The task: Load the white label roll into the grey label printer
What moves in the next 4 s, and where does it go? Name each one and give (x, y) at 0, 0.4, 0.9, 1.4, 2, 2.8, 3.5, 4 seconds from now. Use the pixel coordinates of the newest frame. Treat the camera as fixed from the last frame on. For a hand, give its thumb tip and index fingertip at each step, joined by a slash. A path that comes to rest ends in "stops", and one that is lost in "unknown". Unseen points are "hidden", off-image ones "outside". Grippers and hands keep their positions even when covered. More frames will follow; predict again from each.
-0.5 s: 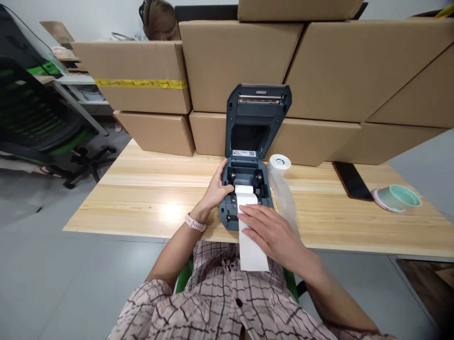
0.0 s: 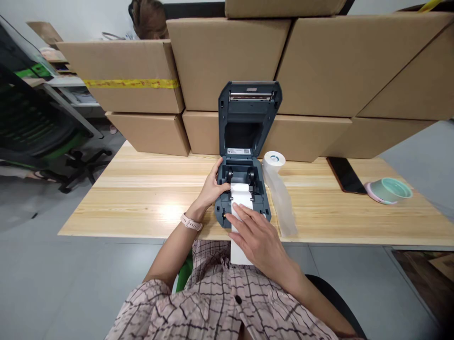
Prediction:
grey label printer: (243, 160) (243, 160) (246, 181) (243, 188) (244, 187) (246, 186) (243, 160) (243, 160)
left hand: (232, 184)/(225, 156) (244, 210)/(252, 210) (198, 207)/(196, 185) (231, 201)/(212, 178) (236, 238)/(227, 256) (198, 190)/(198, 205) (231, 183)/(222, 161) (225, 184)/(210, 156)
right hand: (230, 233)/(221, 216) (290, 142)/(302, 103) (290, 172)/(265, 148) (261, 214)/(249, 203) (257, 212)/(247, 198) (261, 232)/(280, 197) (244, 169)/(236, 172) (237, 186)/(231, 185)

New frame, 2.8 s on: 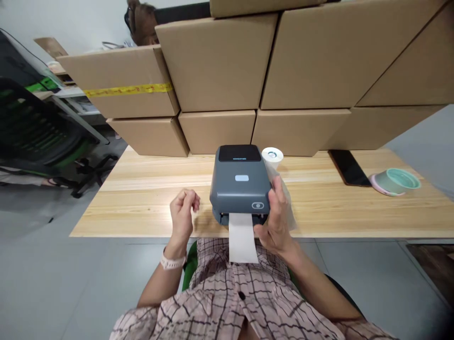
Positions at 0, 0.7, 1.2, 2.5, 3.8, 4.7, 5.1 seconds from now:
grey label printer: (240, 184) (240, 159) stops
large white label roll: (272, 161) (272, 161) (272, 161) (272, 161) (270, 159) (236, 177) (237, 177)
small white paper roll with black core: hidden (236, 184) (237, 186) (292, 174) stops
left hand: (195, 190)/(197, 204) (228, 181)/(220, 160) (223, 183)/(208, 156) (223, 180)/(216, 158) (222, 181)/(216, 158) (221, 182)/(215, 157) (221, 181)/(222, 164)
right hand: (256, 228)/(272, 193) (240, 167)/(233, 170) (235, 184)/(230, 183) (289, 166)/(287, 146) (263, 164)/(264, 145) (231, 188)/(226, 172) (241, 216)/(232, 209)

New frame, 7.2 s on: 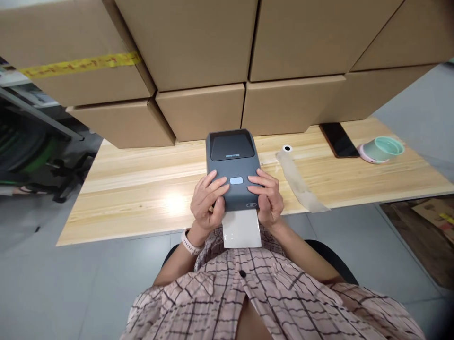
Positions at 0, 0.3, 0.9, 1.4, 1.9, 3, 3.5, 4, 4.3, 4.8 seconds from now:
grey label printer: (233, 171) (233, 172) (234, 173) (235, 173) (235, 172) (231, 142) stops
large white label roll: hidden hidden hidden hidden hidden (229, 162) (239, 154) (266, 138) stops
small white paper roll with black core: (286, 152) (286, 152) (286, 152) (286, 152) (286, 152) (286, 152) (286, 152) (286, 152) (286, 152) (294, 158)
left hand: (219, 199)/(230, 190) (210, 219)/(212, 234) (211, 216)/(210, 232) (226, 211)/(205, 186) (208, 210)/(204, 180) (213, 172)/(209, 151) stops
right hand: (262, 196)/(248, 192) (261, 195)/(248, 191) (238, 202)/(234, 185) (259, 207)/(264, 178) (277, 202)/(267, 170) (224, 169)/(210, 140) (245, 169)/(213, 128) (264, 144)/(255, 114) (270, 138)/(265, 115) (293, 162)/(279, 158)

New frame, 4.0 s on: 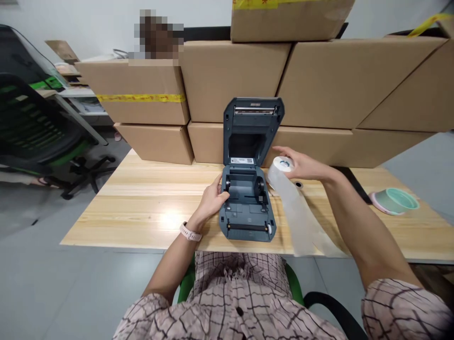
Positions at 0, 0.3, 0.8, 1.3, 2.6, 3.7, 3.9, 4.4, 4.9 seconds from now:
grey label printer: (248, 170) (248, 170) (248, 170) (248, 170) (248, 170) (249, 198) stops
small white paper roll with black core: (298, 186) (298, 186) (308, 194) (241, 195) (244, 198) stops
left hand: (226, 196)/(227, 173) (226, 196)/(227, 173) (226, 196)/(228, 173) (226, 196)/(228, 173) (234, 193)/(227, 173) (229, 202)/(217, 177) (239, 205)/(221, 181) (228, 239)/(225, 247) (247, 257)/(239, 268)
right hand: (278, 176)/(272, 148) (285, 172)/(280, 150) (307, 199)/(292, 192) (239, 197)/(232, 189) (256, 234)/(244, 231) (281, 220)/(261, 198) (276, 223)/(260, 207) (267, 229)/(252, 205) (250, 225)/(248, 213)

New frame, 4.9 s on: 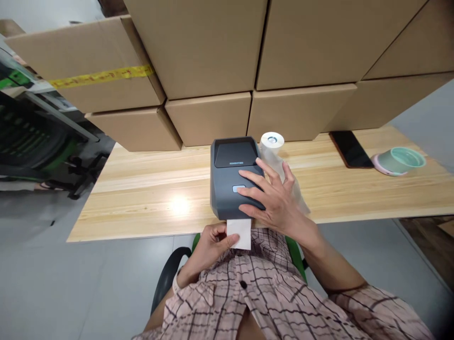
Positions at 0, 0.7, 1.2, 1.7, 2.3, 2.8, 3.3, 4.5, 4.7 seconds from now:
grey label printer: (236, 178) (236, 159) (235, 149) stops
large white label roll: (271, 146) (271, 146) (271, 146) (271, 146) (271, 146) (271, 146) (271, 146) (274, 143) (267, 137)
small white paper roll with black core: (235, 179) (235, 179) (234, 177) (244, 182) (327, 159) (283, 166) (285, 165) hidden hidden
left hand: (240, 236)/(234, 246) (223, 171)/(213, 150) (225, 175)/(216, 152) (217, 177)/(206, 152) (219, 177)/(209, 153) stops
right hand: (238, 206)/(237, 195) (256, 111)/(280, 54) (235, 172)/(231, 176) (250, 190)/(230, 178) (327, 165)/(328, 147) (290, 171)/(284, 157) (280, 172)/(276, 168) (274, 152)/(270, 133) (266, 153)/(256, 129)

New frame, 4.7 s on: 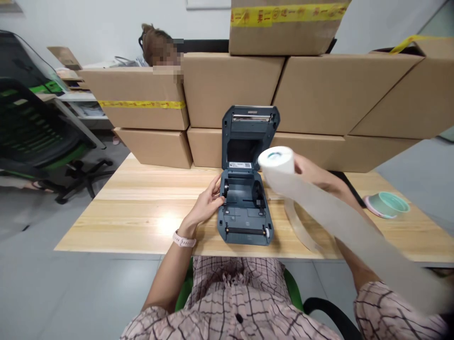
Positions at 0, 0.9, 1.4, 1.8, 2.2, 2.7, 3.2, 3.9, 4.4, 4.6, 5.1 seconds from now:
grey label printer: (246, 175) (246, 175) (246, 175) (246, 175) (247, 197) (247, 201) (247, 202) (248, 205) (251, 204) (253, 199) (248, 175)
large white label roll: (277, 168) (242, 193) stops
left hand: (227, 199)/(222, 172) (226, 198)/(223, 173) (242, 215)/(230, 185) (243, 233)/(216, 199) (224, 224)/(204, 193) (233, 216)/(214, 190) (230, 253)/(226, 259) (227, 241)/(215, 215) (216, 232)/(217, 207) (214, 199)/(215, 182) (230, 200)/(226, 173)
right hand: (274, 181)/(266, 160) (247, 244)/(229, 223) (243, 258)/(233, 232) (295, 108)/(277, 102) (279, 204)/(256, 184) (269, 228)/(256, 213) (262, 231)/(249, 213) (255, 235)/(259, 216) (285, 243)/(281, 210) (278, 203)/(287, 172) (255, 136)/(271, 102)

